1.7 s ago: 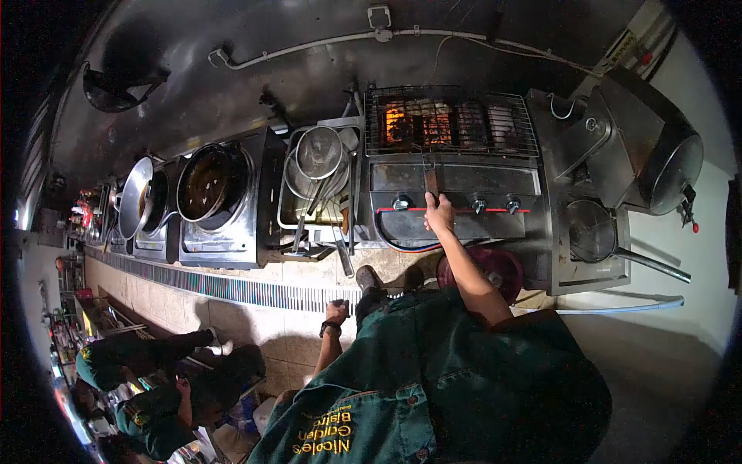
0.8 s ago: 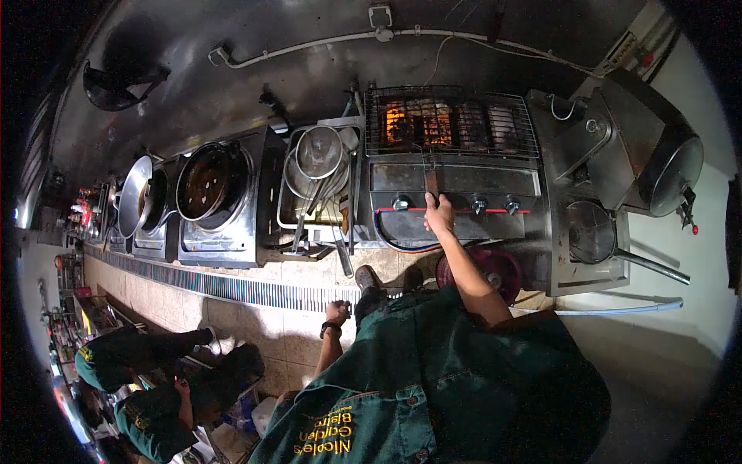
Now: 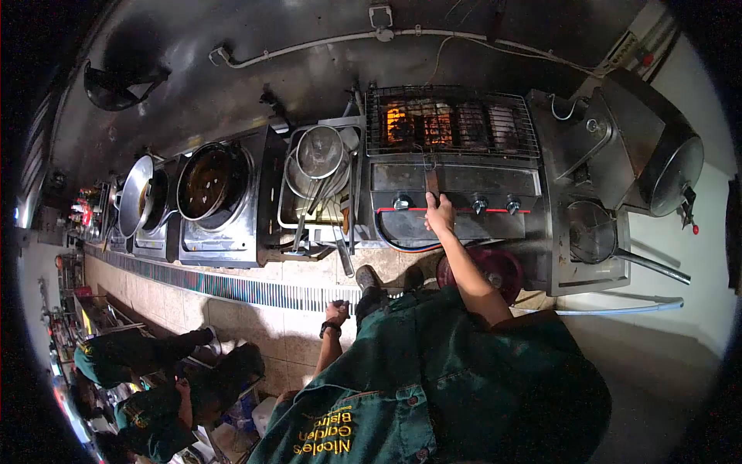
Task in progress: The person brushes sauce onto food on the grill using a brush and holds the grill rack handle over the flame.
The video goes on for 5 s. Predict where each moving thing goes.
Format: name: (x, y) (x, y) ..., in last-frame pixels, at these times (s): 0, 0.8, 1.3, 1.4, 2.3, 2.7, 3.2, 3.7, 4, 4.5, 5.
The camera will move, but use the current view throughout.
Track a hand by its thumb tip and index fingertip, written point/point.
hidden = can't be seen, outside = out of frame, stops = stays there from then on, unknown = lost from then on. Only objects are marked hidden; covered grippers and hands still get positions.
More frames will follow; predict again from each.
wire grill basket with wooden handle: (425, 128) (425, 128) (426, 128) (426, 128) (423, 126) (415, 124) (410, 123) (414, 126) (425, 126) (432, 126) (422, 124)
left hand: (347, 301)/(348, 308) (347, 301)/(349, 306) (347, 300)/(349, 308) (347, 300)/(349, 308) (342, 302)/(345, 306) (326, 297)/(329, 302) (308, 290)/(309, 296) (305, 284)/(303, 289) (309, 282)/(307, 288) (319, 291)/(322, 295) (322, 289)/(324, 293)
right hand: (429, 193)/(432, 199) (429, 194)/(432, 202) (429, 194)/(432, 201) (428, 193)/(432, 201) (429, 194)/(443, 188) (422, 192)/(436, 173) (418, 190)/(429, 171) (421, 196)/(433, 178) (425, 197)/(437, 179) stops

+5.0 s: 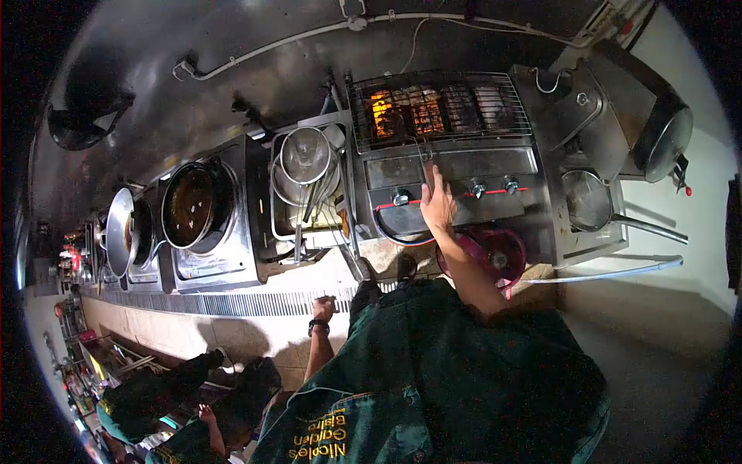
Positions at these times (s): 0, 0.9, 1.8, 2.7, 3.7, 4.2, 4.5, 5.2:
wire grill basket with wooden handle: (416, 116) (416, 116) (441, 80) (417, 77) (419, 113) stops
left hand: (331, 296)/(334, 300) (333, 303)/(336, 311) (337, 304)/(340, 310) (340, 302)/(343, 309) (338, 304)/(340, 309) (339, 304)/(342, 312) (344, 302)/(346, 307) (344, 301)/(348, 305)
right hand: (428, 185)/(440, 166) (427, 188)/(438, 167) (469, 170)/(458, 163) (456, 170)/(463, 150) (429, 195)/(441, 176) (447, 208)/(458, 192) (469, 247)/(471, 249) (471, 260)/(470, 261)

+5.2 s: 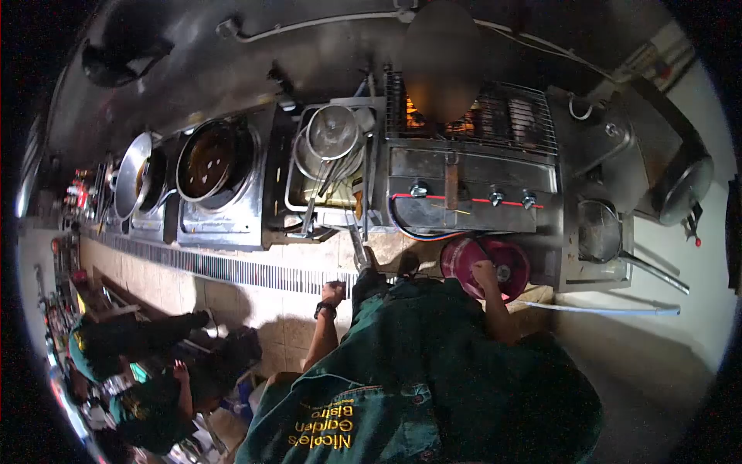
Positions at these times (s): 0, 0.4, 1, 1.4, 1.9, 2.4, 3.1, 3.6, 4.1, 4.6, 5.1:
left hand: (343, 282)/(346, 287) (335, 299)/(337, 307) (310, 262)/(310, 265) (304, 262)/(306, 262) (308, 260)/(307, 269) (339, 275)/(341, 282) (345, 276)/(345, 284) (345, 282)/(346, 284) (348, 284)/(347, 293) stops
right hand: (475, 267)/(475, 267) (459, 268)/(460, 267) (436, 266)/(438, 270) (460, 231)/(463, 234) (445, 186)/(456, 186) (453, 185)/(446, 193) (452, 179)/(446, 192) stops

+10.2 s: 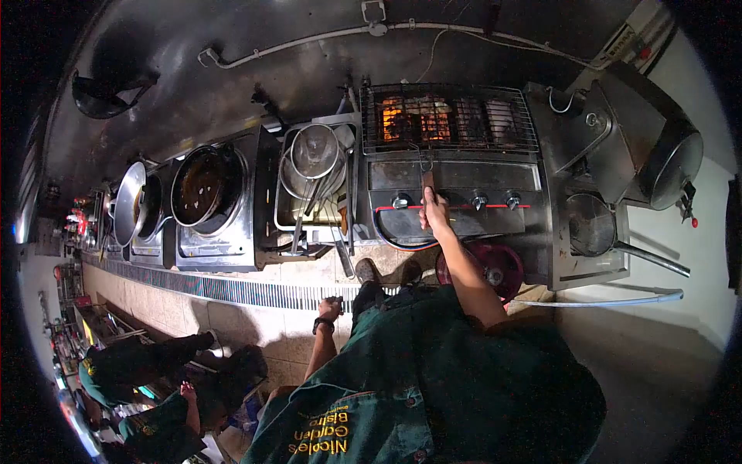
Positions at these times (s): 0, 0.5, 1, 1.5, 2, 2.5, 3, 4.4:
wire grill basket with wooden handle: (420, 123) (420, 123) (420, 123) (419, 123) (419, 123) (420, 124) (420, 124) (418, 99)

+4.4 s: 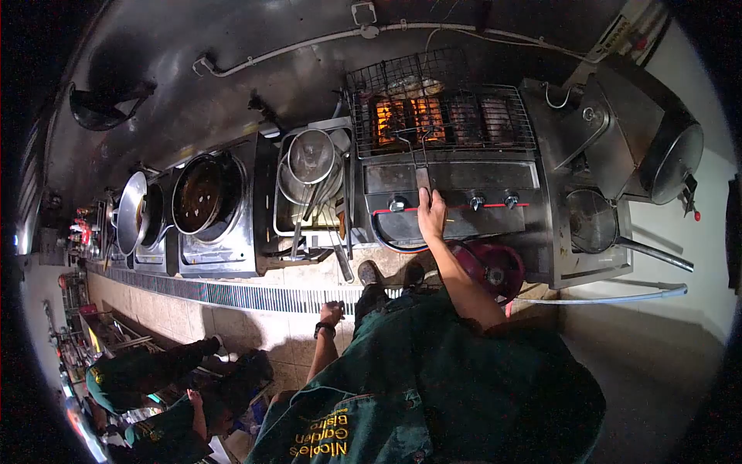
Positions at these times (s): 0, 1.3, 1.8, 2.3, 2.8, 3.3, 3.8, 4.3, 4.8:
wire grill basket with wooden handle: (409, 101) (414, 124) stops
right hand: (424, 190)/(428, 195) (424, 189)/(421, 204) (424, 190)/(422, 203) (419, 195)/(433, 190) (419, 195)/(432, 177) stops

